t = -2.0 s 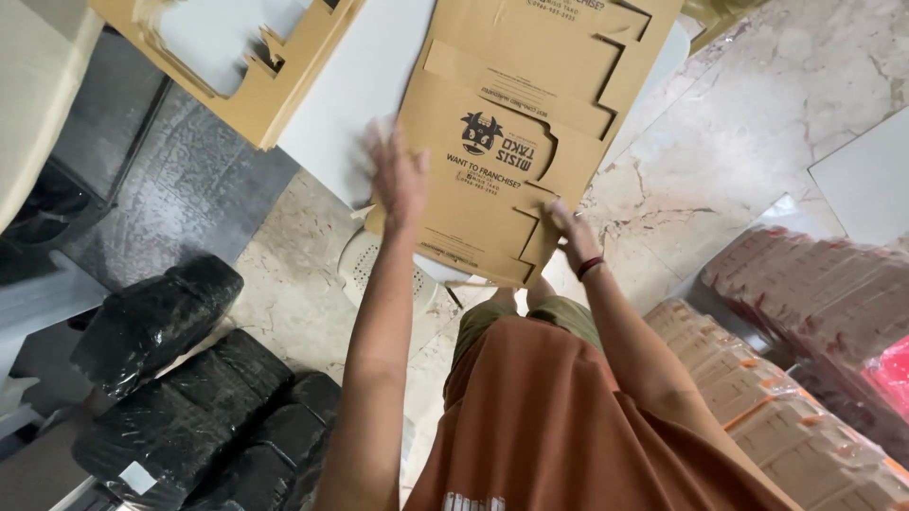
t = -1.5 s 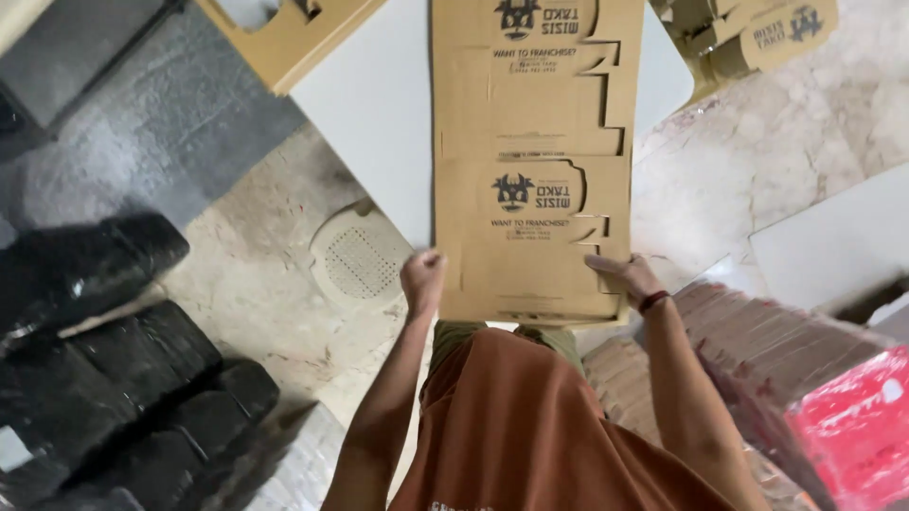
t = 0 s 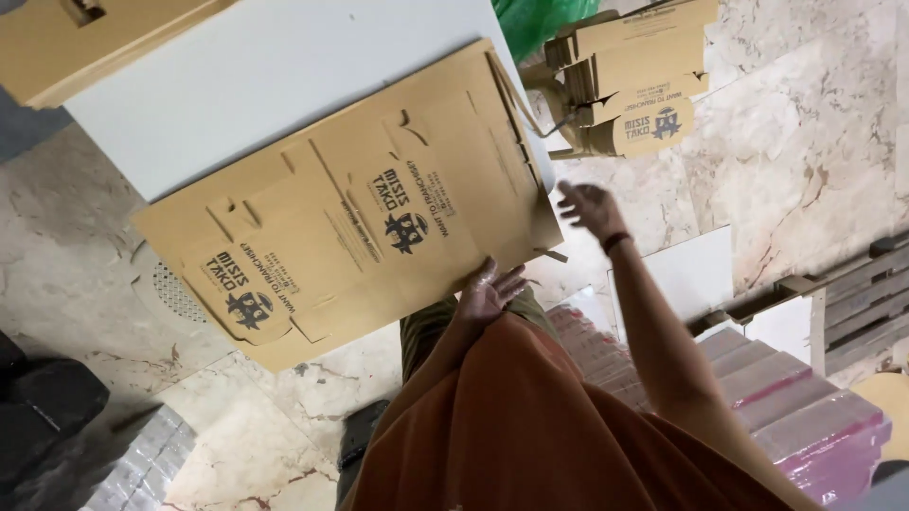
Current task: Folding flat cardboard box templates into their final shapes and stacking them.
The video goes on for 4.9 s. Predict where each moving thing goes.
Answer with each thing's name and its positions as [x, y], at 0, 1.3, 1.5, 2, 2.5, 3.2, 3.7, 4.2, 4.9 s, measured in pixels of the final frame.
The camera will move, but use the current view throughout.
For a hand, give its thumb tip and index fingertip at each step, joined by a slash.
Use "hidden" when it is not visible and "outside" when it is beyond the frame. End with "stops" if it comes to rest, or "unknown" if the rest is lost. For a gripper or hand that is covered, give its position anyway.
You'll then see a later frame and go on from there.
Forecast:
large die-cut cardboard sheets: [334, 220] [335, 212] [334, 205] [330, 201] [327, 213] [342, 217] [346, 215] [344, 208] [323, 191]
flat printed cardboard box templates: [440, 177] [427, 147] [429, 147] [427, 146] [442, 155] [447, 160] [448, 160] [452, 151] [452, 130]
left hand: [490, 256]/[496, 265] [470, 184]/[466, 117] [516, 167]/[466, 116] [503, 180]/[463, 115] [448, 178]/[460, 123] [456, 205]/[478, 149] [452, 227]/[485, 171] [447, 215]/[477, 162] [432, 185]/[477, 155]
right hand: [553, 181]/[561, 191] [537, 182]/[543, 188] [546, 178]/[557, 194] [529, 193]/[541, 230] [542, 200]/[509, 224] [491, 225]/[472, 220] [474, 240]/[468, 245] [460, 213]/[463, 218] [464, 201]/[461, 201]

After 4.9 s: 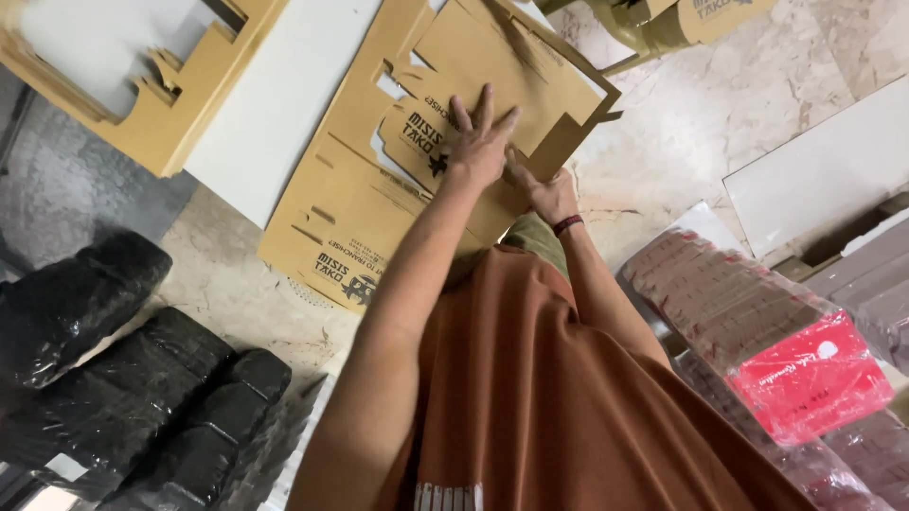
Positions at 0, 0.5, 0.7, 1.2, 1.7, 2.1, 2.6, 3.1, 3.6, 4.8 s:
large die-cut cardboard sheets: [384, 192] [382, 174] [375, 173] [385, 183] [388, 188] [382, 168] [389, 177] [386, 188] [387, 190] [406, 199]
flat printed cardboard box templates: [483, 99] [469, 88] [461, 88] [470, 91] [480, 98] [479, 96] [497, 78] [512, 72] [611, 12] outside
left hand: [479, 159]/[518, 114] [473, 171]/[484, 118] [445, 173]/[485, 116] [462, 166]/[486, 113] [473, 163]/[487, 113] [483, 150]/[483, 108] [580, 70]/[561, 57] [567, 82]/[555, 56] [576, 63]/[565, 41] outside
right hand: [510, 166]/[510, 166] [505, 163]/[519, 171] [498, 167]/[517, 188] [502, 165]/[509, 172] [508, 164]/[524, 157] [587, 108]/[593, 109] [649, 69]/[616, 74] [560, 73]/[566, 65] [700, 36]/[690, 38] outside

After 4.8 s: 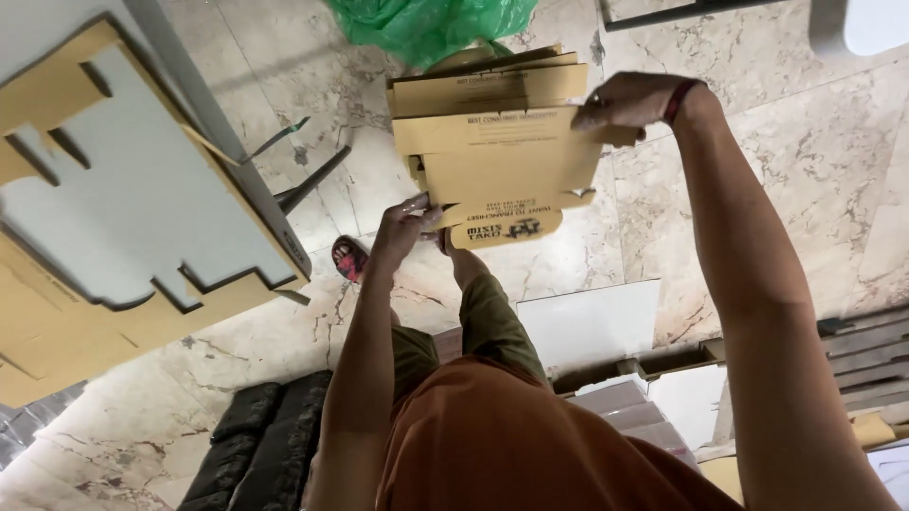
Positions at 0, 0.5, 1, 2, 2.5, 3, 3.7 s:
large die-cut cardboard sheets: [78, 255] [78, 255] [78, 255] [78, 255] [99, 216] [62, 225] [58, 251]
flat printed cardboard box templates: [494, 170] [484, 134] [488, 135] stops
left hand: [440, 210]/[433, 192] [422, 162]/[409, 156] [393, 114]/[413, 61] [382, 308]/[356, 275] [1, 387]/[20, 373] outside [78, 301]/outside
right hand: [579, 129]/[580, 134] [552, 69]/[568, 39] [582, 87]/[561, 46] [555, 245]/[595, 222] [187, 330]/[196, 332] [120, 319]/[136, 298] [56, 363]/[94, 348]

